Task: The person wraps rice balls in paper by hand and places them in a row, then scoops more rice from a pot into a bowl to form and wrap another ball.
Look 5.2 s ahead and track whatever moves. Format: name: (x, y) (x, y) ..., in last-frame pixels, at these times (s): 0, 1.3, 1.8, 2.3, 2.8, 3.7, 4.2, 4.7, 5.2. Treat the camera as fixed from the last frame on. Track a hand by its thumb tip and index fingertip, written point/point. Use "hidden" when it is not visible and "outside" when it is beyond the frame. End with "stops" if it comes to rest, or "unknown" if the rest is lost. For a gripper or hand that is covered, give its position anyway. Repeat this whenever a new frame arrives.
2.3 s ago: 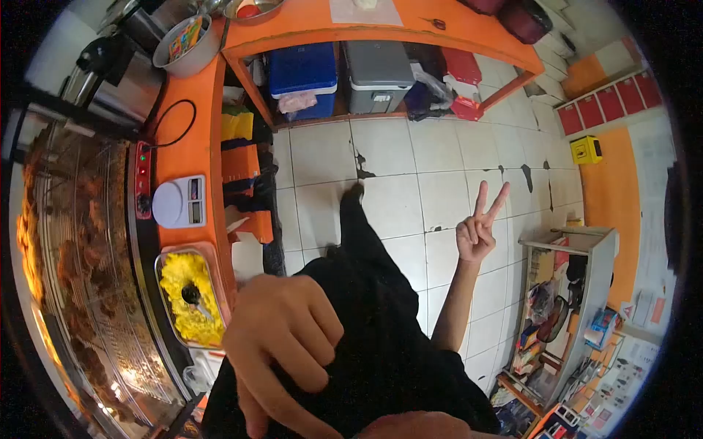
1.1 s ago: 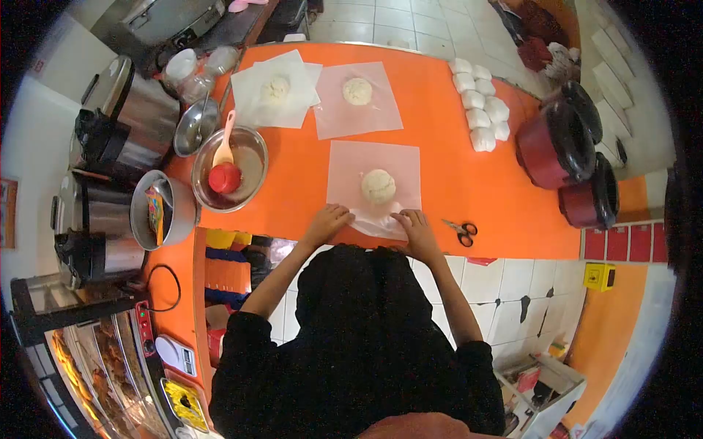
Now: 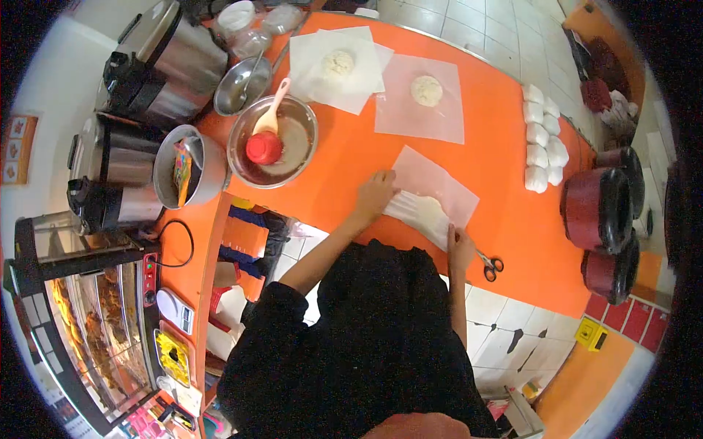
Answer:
rice ball in wrapping paper: (426, 210) (410, 218) (415, 221) (413, 232) (413, 227) (486, 253) (510, 225) (544, 213) (552, 193)
left hand: (396, 188)/(396, 175) (375, 192)/(378, 190) (405, 215)/(407, 206) (393, 236)/(398, 225) (400, 218)/(404, 211) (485, 239)/(489, 238) (528, 209)/(520, 220) (548, 171)/(541, 174) (541, 98)/(533, 86)
right hand: (451, 229)/(455, 235) (427, 237)/(422, 223) (437, 223)/(438, 213) (432, 250)/(433, 245) (432, 235)/(434, 224) (495, 273)/(500, 270) (508, 242)/(516, 240) (560, 213)/(547, 210) (562, 192)/(560, 200)

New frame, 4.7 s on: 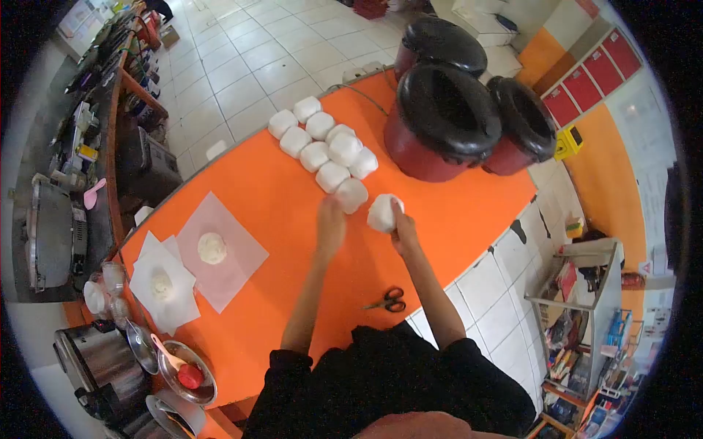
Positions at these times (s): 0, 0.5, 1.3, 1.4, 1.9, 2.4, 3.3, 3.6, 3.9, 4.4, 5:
rice ball in wrapping paper: (384, 213) (378, 181) stops
rice ball in wrapping paper: (212, 248) (212, 248) (212, 248) (212, 248) (212, 248) (212, 248) (258, 293) (267, 310) (278, 309) (279, 301) (271, 304)
paper-wrapped rice ball: (345, 148) (345, 148) (343, 146) (358, 155) (386, 204) (384, 211) stops
left hand: (335, 199)/(340, 200) (281, 125)/(269, 121) (283, 126)/(275, 121) (280, 143)/(274, 138) (351, 201)/(327, 189) (320, 297)/(320, 285) (256, 351)/(255, 345) (253, 363)/(252, 360) (236, 336)/(234, 333) (239, 329)/(230, 317) (275, 341)/(272, 328)
right hand: (395, 200)/(386, 205) (381, 173)/(392, 175) (341, 163)/(344, 131) (351, 165)/(364, 135) (376, 209)/(400, 192) (326, 267)/(327, 251) (289, 337)/(277, 331) (307, 339)/(303, 336) (297, 310)/(299, 311) (295, 304)/(301, 301) (262, 306)/(261, 297)

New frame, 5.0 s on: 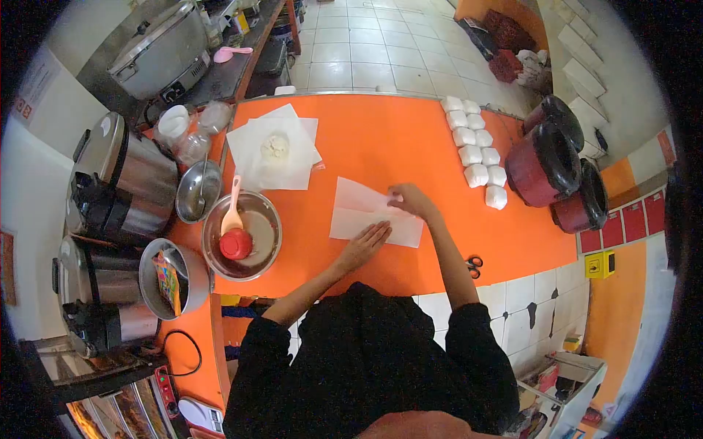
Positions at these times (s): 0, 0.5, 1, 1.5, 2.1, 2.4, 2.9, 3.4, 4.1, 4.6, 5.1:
rice ball in wrapping paper: (377, 219) (373, 229) (375, 235) (383, 234) (378, 235) (378, 238) (379, 250) (377, 247) (413, 255) (464, 242) (488, 210)
left hand: (376, 245)/(388, 228) (351, 221)/(352, 219) (382, 223)/(380, 217) (382, 228)/(385, 218) (367, 233)/(370, 221) (361, 237)/(358, 232) (361, 264)/(360, 254) (363, 250)/(368, 232) (399, 251)/(402, 245) (447, 227)/(451, 236) (478, 212)/(472, 201)
right hand: (390, 206)/(391, 199) (390, 234)/(387, 230) (392, 221)/(392, 215) (414, 213)/(410, 220) (399, 233)/(390, 222) (397, 238)/(396, 233) (397, 266)/(396, 258) (392, 241)/(389, 232) (423, 253)/(421, 249) (473, 238)/(481, 233) (480, 211)/(475, 214)

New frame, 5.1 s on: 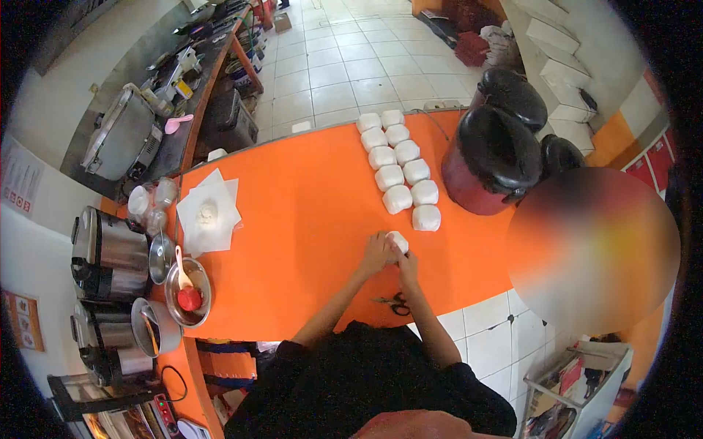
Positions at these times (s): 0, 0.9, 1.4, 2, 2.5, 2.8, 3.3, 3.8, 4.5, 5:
rice ball in wrapping paper: (397, 244) (401, 226) (358, 247) (358, 247) (358, 247) hidden hidden hidden hidden hidden
gray rice pot: (155, 327) (155, 327) (155, 327) (155, 331) (168, 367) (162, 370) stops
steel bowl with red cup and paddle: (188, 292) (188, 292) (188, 292) (186, 296) (162, 314) (155, 313) stops
orange packet of plastic gloves: (151, 334) (151, 334) (151, 334) (151, 334) (151, 334) (163, 367) (169, 367) (161, 366) (180, 397) (202, 411)
left hand: (395, 245)/(389, 233) (405, 233)/(391, 221) (223, 334)/(227, 331) (159, 356)/(159, 354) (171, 391)/(174, 395) (165, 370)/(144, 372) (166, 359)/(151, 358) (145, 377)/(147, 378) (166, 398)/(165, 399) (197, 424)/(204, 430)
right hand: (394, 245)/(395, 246) (415, 233)/(421, 221) (256, 286)/(257, 284) (204, 305)/(205, 299) (172, 315)/(175, 310) (165, 326)/(168, 319) (162, 352)/(156, 353) (156, 355)/(152, 359) (169, 388)/(158, 390) (129, 354)/(128, 355)

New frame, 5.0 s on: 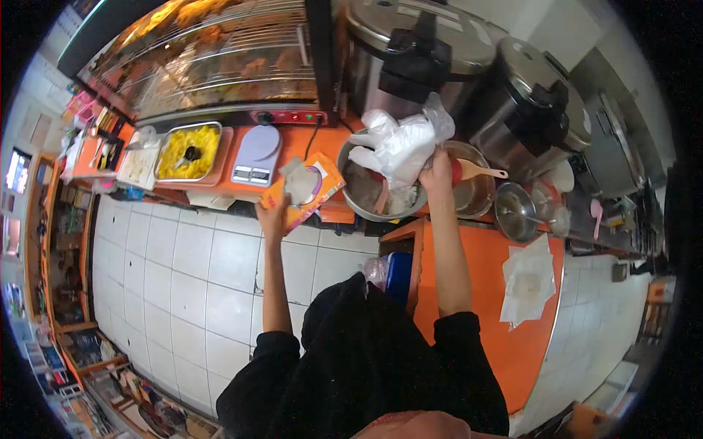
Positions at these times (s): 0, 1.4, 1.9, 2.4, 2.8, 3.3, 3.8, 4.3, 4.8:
orange packet of plastic gloves: (301, 192) (294, 220) (323, 182) (325, 121) (366, 75) (366, 59) stops
steel rice cooker lid: (423, 31) (423, 31) (423, 31) (419, 22) outside (419, 18) (415, 26) stops
red plastic cup: (383, 163) (383, 163) (383, 163) (383, 163) (383, 163) (383, 163) (386, 164) (371, 139) (374, 145)
pink rice paddle: (382, 198) (382, 198) (382, 198) (382, 198) (382, 198) (382, 198) (390, 187) (398, 175) (392, 183)
left hand: (285, 194)/(271, 194) (279, 229)/(256, 214) (300, 202)/(283, 185) (288, 130)/(284, 122) (331, 78)/(325, 72) (365, 55)/(363, 57) (378, 156)/(387, 146) (373, 143)/(376, 110) (374, 138)/(372, 116)
right hand: (430, 138)/(424, 128) (296, 229)/(292, 220) (315, 198)/(299, 188) (425, 82)/(397, 41) outside (430, 74)/(412, 42) (385, 193)/(389, 193) (387, 187)/(392, 181) (388, 158)/(391, 158)

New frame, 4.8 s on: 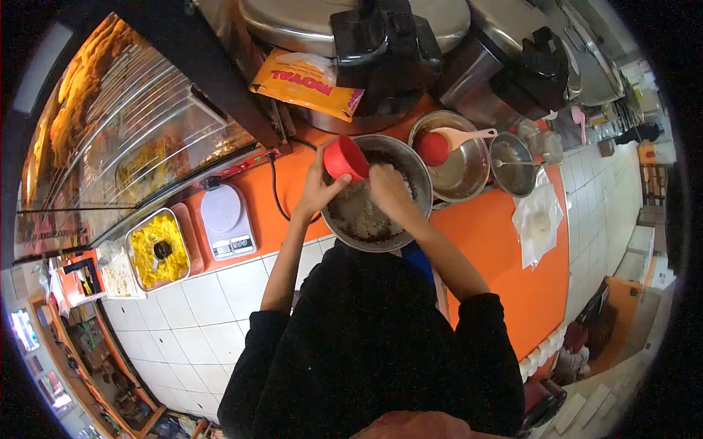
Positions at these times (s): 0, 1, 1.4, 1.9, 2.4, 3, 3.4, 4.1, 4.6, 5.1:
red plastic cup: (345, 160) (352, 172) (343, 163) (336, 194) (351, 187) (331, 167) (323, 173) (344, 173) (366, 185) (367, 190)
pink rice paddle: (380, 190) (374, 222) (360, 203) (406, 192) (380, 204) (364, 214) (368, 222) (401, 178) (397, 193) (418, 180)
left hand: (352, 176)/(335, 141) (363, 187)/(344, 143) (336, 171)/(330, 144) (340, 208)/(326, 165) (354, 206)/(350, 160) (321, 184)/(320, 142) (288, 180)/(310, 158) (349, 190)/(332, 150) (368, 200)/(362, 159) (364, 215)/(363, 165)
right hand: (372, 179)/(374, 176) (394, 219)/(409, 221) (369, 203)/(382, 213) (422, 196)/(417, 205) (410, 239)/(404, 223) (388, 217)/(388, 216) (380, 221)/(382, 224) (418, 203)/(414, 202) (421, 227)/(416, 215) (434, 215)/(430, 207)

